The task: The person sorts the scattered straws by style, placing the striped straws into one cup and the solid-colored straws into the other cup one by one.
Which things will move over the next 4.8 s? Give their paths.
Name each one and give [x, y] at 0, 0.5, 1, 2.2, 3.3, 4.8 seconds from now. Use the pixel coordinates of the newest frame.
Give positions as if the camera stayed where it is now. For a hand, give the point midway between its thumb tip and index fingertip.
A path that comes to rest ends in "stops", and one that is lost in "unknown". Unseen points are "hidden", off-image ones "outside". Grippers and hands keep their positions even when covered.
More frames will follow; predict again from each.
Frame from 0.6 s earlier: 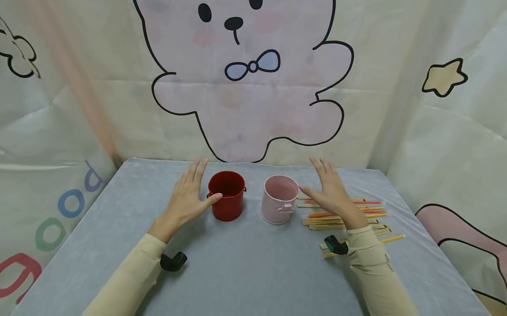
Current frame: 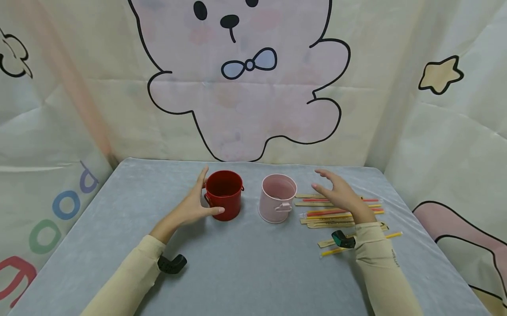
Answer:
brown paper-wrapped straw: [328, 197] [328, 197] [330, 196] [329, 174] [342, 140] [256, 180]
left hand: [218, 187] [221, 194] [223, 201] stops
right hand: [318, 178] [324, 188] [328, 196] [330, 173] [336, 146] [257, 184]

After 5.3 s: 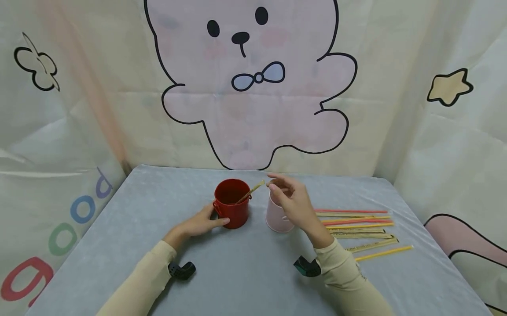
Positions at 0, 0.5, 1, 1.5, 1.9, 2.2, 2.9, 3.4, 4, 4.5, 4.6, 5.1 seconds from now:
brown paper-wrapped straw: [348, 215] [348, 215] [348, 215] [348, 215] [348, 215] [348, 215] [348, 215] [342, 213] [343, 215] [343, 208] [343, 203] [339, 185]
right hand: [271, 181] [284, 175] [294, 170] [318, 177] [331, 184] [334, 188] [333, 203] [335, 212] [333, 215] [335, 208] [336, 204] [337, 182]

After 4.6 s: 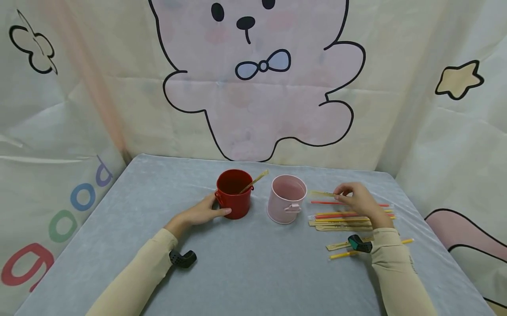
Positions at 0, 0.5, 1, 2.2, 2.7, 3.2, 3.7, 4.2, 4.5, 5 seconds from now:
brown paper-wrapped straw: [348, 197] [345, 178] [337, 160] [286, 161] [264, 171] [265, 168] [260, 172] [259, 175] [259, 175] [260, 180]
right hand: [339, 197] [341, 175] [339, 160] [284, 163] [264, 171] [264, 171] [259, 177] [259, 179] [259, 179] [268, 174]

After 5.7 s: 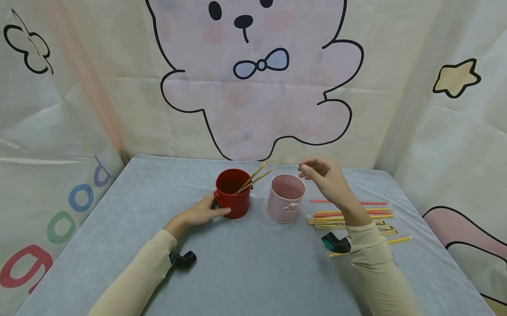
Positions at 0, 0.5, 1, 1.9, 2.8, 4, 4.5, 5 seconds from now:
brown paper-wrapped straw: [344, 222] [344, 222] [344, 222] [347, 224] [350, 207] [343, 191] [334, 185] [321, 177]
right hand: [304, 168] [327, 196] [340, 219] [342, 225] [345, 208] [343, 190] [336, 184] [325, 177]

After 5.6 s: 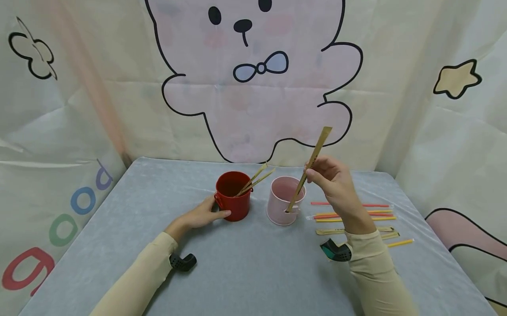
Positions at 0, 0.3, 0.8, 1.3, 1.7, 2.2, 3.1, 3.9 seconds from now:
brown paper-wrapped straw: [308, 169] [301, 161] [291, 163] [270, 173] [262, 177] [256, 179] stops
right hand: [310, 170] [303, 162] [290, 165] [271, 175] [261, 181] [269, 175] [312, 170] [345, 224]

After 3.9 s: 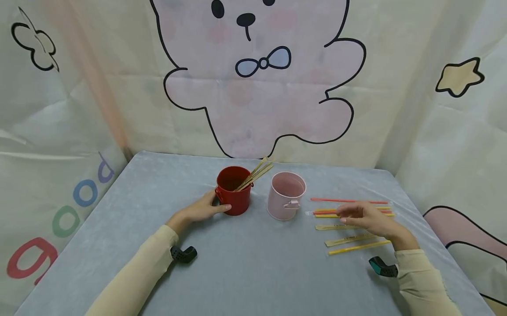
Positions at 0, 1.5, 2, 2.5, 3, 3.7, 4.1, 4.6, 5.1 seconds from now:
brown paper-wrapped straw: [354, 227] [352, 226] [351, 218] [347, 206] [342, 191] [315, 180] [302, 177] [293, 166] [279, 162]
right hand: [344, 221] [343, 227] [344, 219] [344, 206] [343, 191] [320, 180] [306, 175] [299, 165] [287, 162]

